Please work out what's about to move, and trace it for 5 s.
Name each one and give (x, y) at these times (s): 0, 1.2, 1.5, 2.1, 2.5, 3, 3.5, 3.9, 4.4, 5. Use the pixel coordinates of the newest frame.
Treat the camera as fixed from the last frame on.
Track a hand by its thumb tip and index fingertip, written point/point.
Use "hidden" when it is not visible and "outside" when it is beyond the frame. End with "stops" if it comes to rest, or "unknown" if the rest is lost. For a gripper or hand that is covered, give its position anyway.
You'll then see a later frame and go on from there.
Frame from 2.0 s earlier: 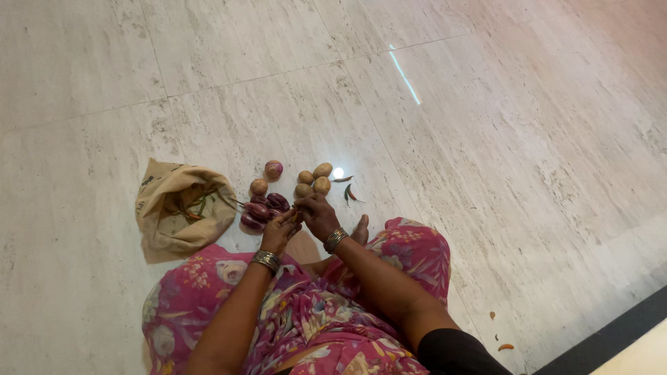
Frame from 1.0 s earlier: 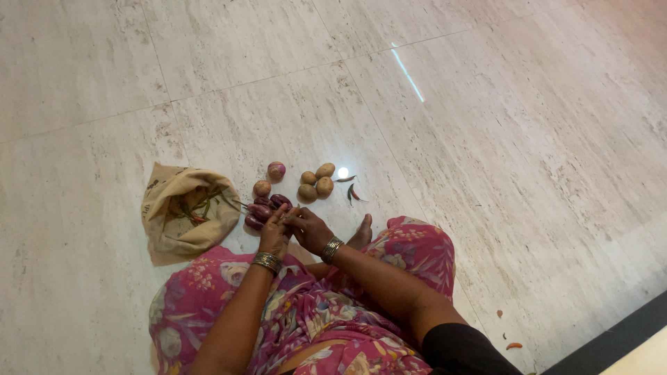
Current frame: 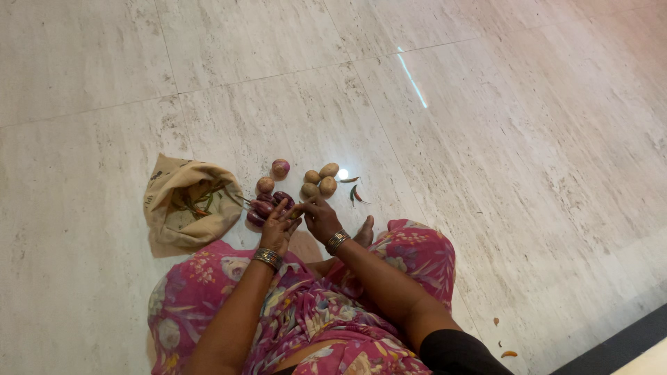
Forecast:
left hand: (290, 221)/(286, 200) (289, 217)/(283, 198) (295, 220)/(293, 201) (293, 221)/(289, 199) (296, 217)/(298, 208) (292, 213)/(299, 212) (290, 214)/(294, 205) (290, 212)/(296, 208) (291, 213)/(299, 205) (293, 206)/(297, 201)
right hand: (306, 213)/(298, 206) (296, 222)/(289, 215) (307, 208)/(302, 201) (303, 213)/(296, 206) (304, 215)/(297, 208) (302, 214)/(296, 208) (297, 223)/(290, 215) (300, 219)/(293, 210) (301, 219)/(293, 211) (306, 205)/(300, 198)

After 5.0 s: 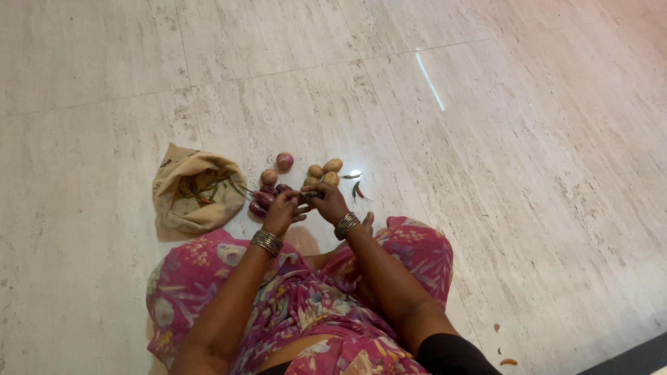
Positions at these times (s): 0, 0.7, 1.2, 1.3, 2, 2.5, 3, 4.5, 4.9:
small green checked cloth: (314, 194) (334, 187) (333, 186) (333, 185) (335, 180) (308, 198) (333, 181) (298, 206) (300, 202)
left hand: (296, 198)/(300, 193) outside outside/(576, 358) (572, 373)/(582, 342) (381, 353)/(418, 303) (299, 209)/(305, 209) (297, 209)/(302, 211) (296, 209)/(299, 201) (295, 210)/(298, 199)
right hand: (309, 198)/(303, 191) (329, 193)/(326, 181) (330, 190)/(325, 178) (330, 189)/(326, 178) (331, 183)/(330, 172) (310, 200)/(302, 192) (330, 184)/(326, 173) (295, 205)/(290, 194) (300, 201)/(296, 191)

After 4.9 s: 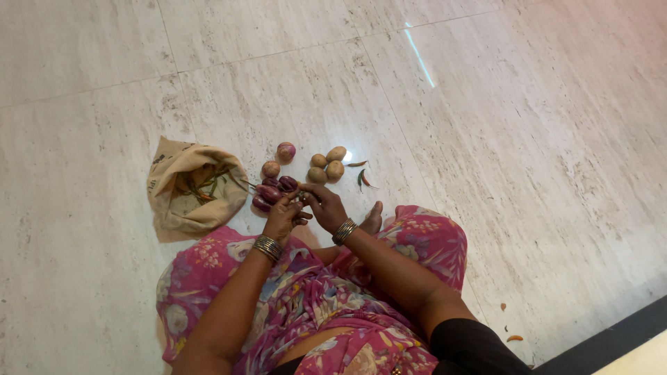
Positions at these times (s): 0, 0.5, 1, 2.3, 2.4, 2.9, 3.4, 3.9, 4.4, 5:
small green checked cloth: (305, 196) (311, 196) (313, 192) (306, 193) (307, 192) (315, 194) (320, 185) (315, 197) (345, 170) (306, 192)
left hand: (300, 203)/(302, 190) (303, 203)/(301, 204) (302, 203)/(300, 202) (296, 200)/(297, 197) (295, 200)/(295, 198) (305, 214)/(305, 215) (293, 199)/(291, 199) (305, 208)/(304, 208) (301, 203)/(302, 202) (291, 196)/(293, 194)
right hand: (306, 195)/(300, 185) (304, 198)/(307, 190) (308, 195)/(308, 183) (306, 188)/(298, 182) (302, 192)/(295, 182) (308, 196)/(309, 181) (319, 181)/(320, 169) (308, 197)/(310, 183) (334, 169)/(334, 162) (309, 196)/(306, 178)

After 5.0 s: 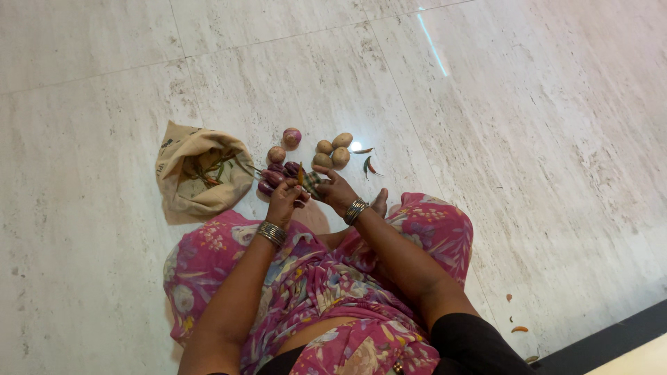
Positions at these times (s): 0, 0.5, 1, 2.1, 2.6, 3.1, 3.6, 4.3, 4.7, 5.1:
orange-yellow chili pepper: (300, 176) (293, 175) (295, 176) (298, 176) (306, 176) (308, 183) (313, 189) (306, 189) stops
small green checked cloth: (314, 182) (314, 190) (315, 187) (317, 189) (315, 180) (316, 182) (327, 174) (314, 187) (323, 175) (317, 185)
left hand: (299, 186)/(300, 184) (297, 183)/(297, 181) (296, 182)/(297, 180) (298, 184)/(298, 180) (301, 187)/(301, 184) (304, 191)/(305, 192) (304, 193)/(306, 194) (305, 192)/(310, 182) stops
right hand: (316, 186)/(313, 168) (312, 193)/(311, 185) (313, 189)/(310, 179) (314, 191)/(310, 188) (317, 177)/(312, 170) (310, 189)/(306, 172) (318, 175)/(318, 170) (307, 189)/(307, 180) (317, 174)/(321, 168) (314, 185)/(310, 177)

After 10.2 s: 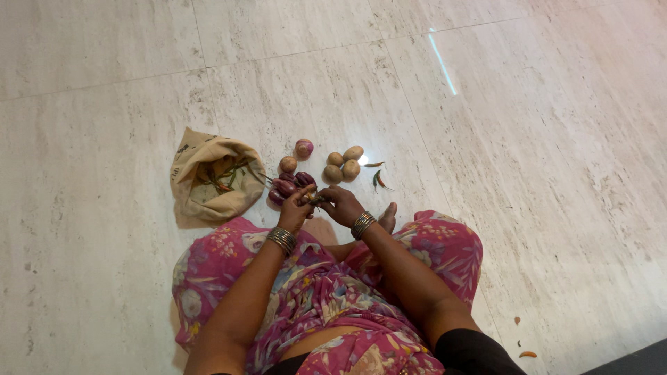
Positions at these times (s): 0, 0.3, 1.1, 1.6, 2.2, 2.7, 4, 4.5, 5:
left hand: (314, 205)/(314, 186) (322, 207)/(322, 192) (318, 203)/(316, 191) (314, 202)/(312, 187) (322, 207)/(320, 201) (320, 206)/(315, 184) (317, 207)/(314, 186) stops
right hand: (320, 203)/(318, 196) (322, 192)/(323, 183) (319, 195)/(319, 187) (320, 202)/(316, 195) (324, 193)/(321, 187) (322, 199)/(320, 192) (322, 207)/(319, 200) (324, 198)/(321, 191) (324, 200)/(321, 193)

